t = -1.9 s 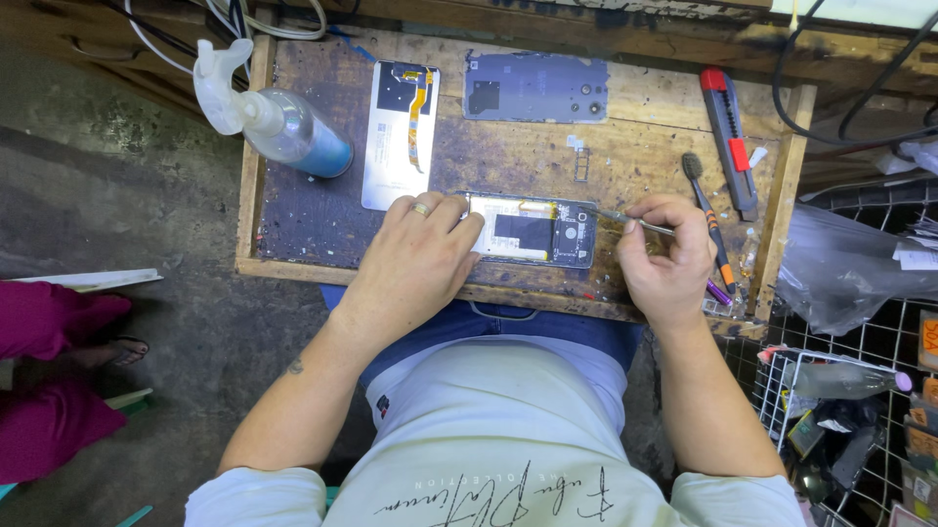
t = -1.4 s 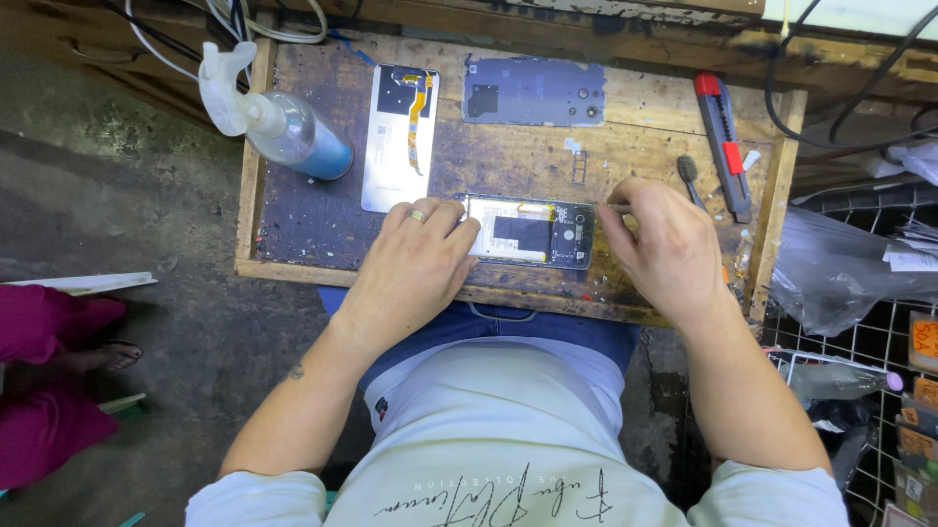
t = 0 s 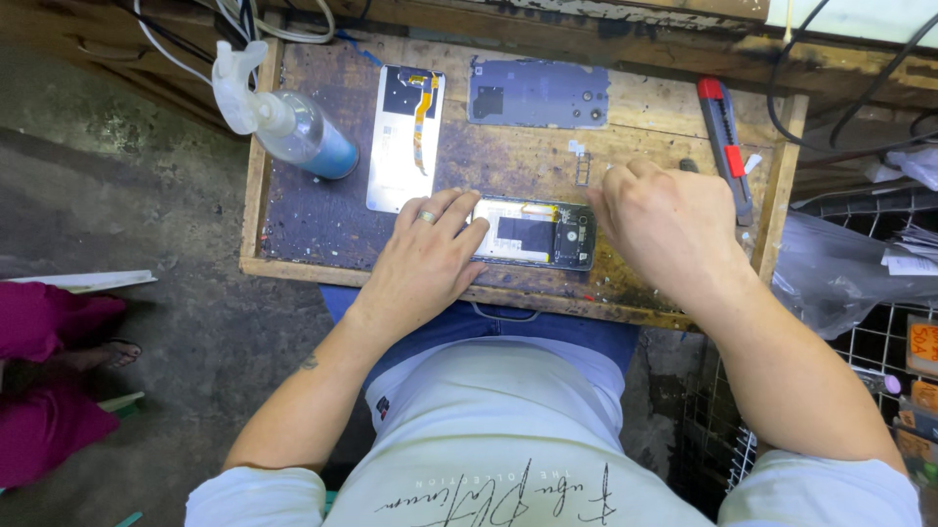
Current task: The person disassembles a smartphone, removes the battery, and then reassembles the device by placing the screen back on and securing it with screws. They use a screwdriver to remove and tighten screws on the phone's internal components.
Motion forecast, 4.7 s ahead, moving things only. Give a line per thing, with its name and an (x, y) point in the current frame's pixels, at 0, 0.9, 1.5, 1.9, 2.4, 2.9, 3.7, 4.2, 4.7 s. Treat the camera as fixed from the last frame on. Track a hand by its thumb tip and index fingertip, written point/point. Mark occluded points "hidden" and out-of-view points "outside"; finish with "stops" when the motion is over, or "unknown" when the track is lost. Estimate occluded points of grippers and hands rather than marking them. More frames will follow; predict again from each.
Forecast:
silver precision screwdriver: hidden (631, 197) (699, 206) (697, 204) (692, 208) (687, 212) (650, 209) (660, 214) (668, 219)
left hand: (478, 272)/(483, 226) (561, 159)/(557, 163) (574, 150)/(569, 152) (598, 202)/(595, 203) (600, 208)/(597, 209) (600, 208)/(594, 209) (567, 221)/(602, 209) (540, 241)/(549, 197) (570, 227)/(575, 211)
right hand: (601, 193)/(631, 204) (631, 206)/(642, 197) (681, 207)/(722, 198) (672, 214)/(757, 193) (666, 216)/(750, 196) (660, 219)/(739, 200) (626, 213)/(670, 188) (607, 205)/(648, 217) (648, 217)/(691, 200)

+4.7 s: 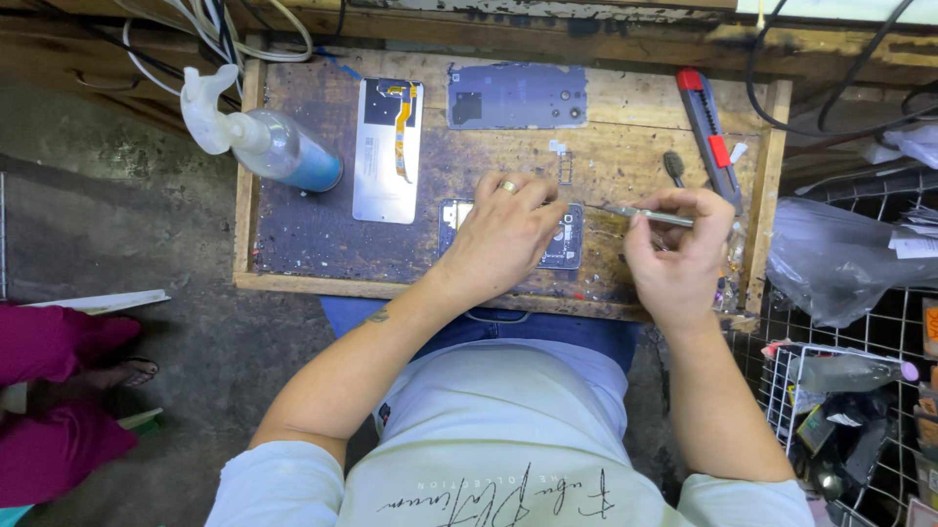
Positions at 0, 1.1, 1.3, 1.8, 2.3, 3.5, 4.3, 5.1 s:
silver precision screwdriver: (655, 217) (649, 228) (645, 228) (642, 227) hidden hidden (676, 211) (668, 226)
left hand: (556, 230)/(561, 213) (553, 234)/(575, 218) (554, 234)/(576, 218) (551, 232)/(576, 216) (504, 255)/(508, 209) (499, 200)/(505, 187) (565, 205)/(558, 206) (585, 227)/(576, 227)
right hand: (636, 216)/(676, 197) (628, 226)/(668, 211) (626, 228)/(664, 212) (625, 225)/(660, 212) (587, 213)/(625, 219) (605, 221)/(604, 211) (654, 221)/(721, 202) (648, 236)/(711, 213)

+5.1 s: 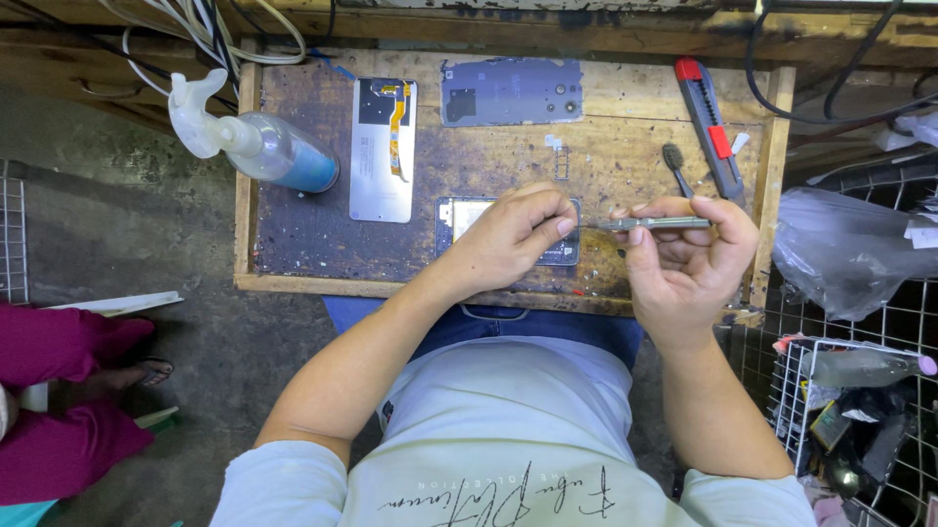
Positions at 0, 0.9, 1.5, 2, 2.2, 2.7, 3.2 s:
silver precision screwdriver: (657, 222) (660, 223) (652, 234) (649, 239) (642, 242) (623, 239) (611, 240)
left hand: (572, 225)/(564, 225) (572, 231)/(567, 230) (557, 243)/(565, 239) (559, 245)/(563, 239) (563, 246)/(565, 240) (544, 246)/(574, 236) (539, 251)/(570, 236)
right hand: (637, 233)/(700, 208) (637, 228)/(697, 207) (627, 243)/(685, 221) (629, 248)/(689, 221) (621, 253)/(675, 226) (606, 242)/(642, 220) (598, 245)/(633, 223)

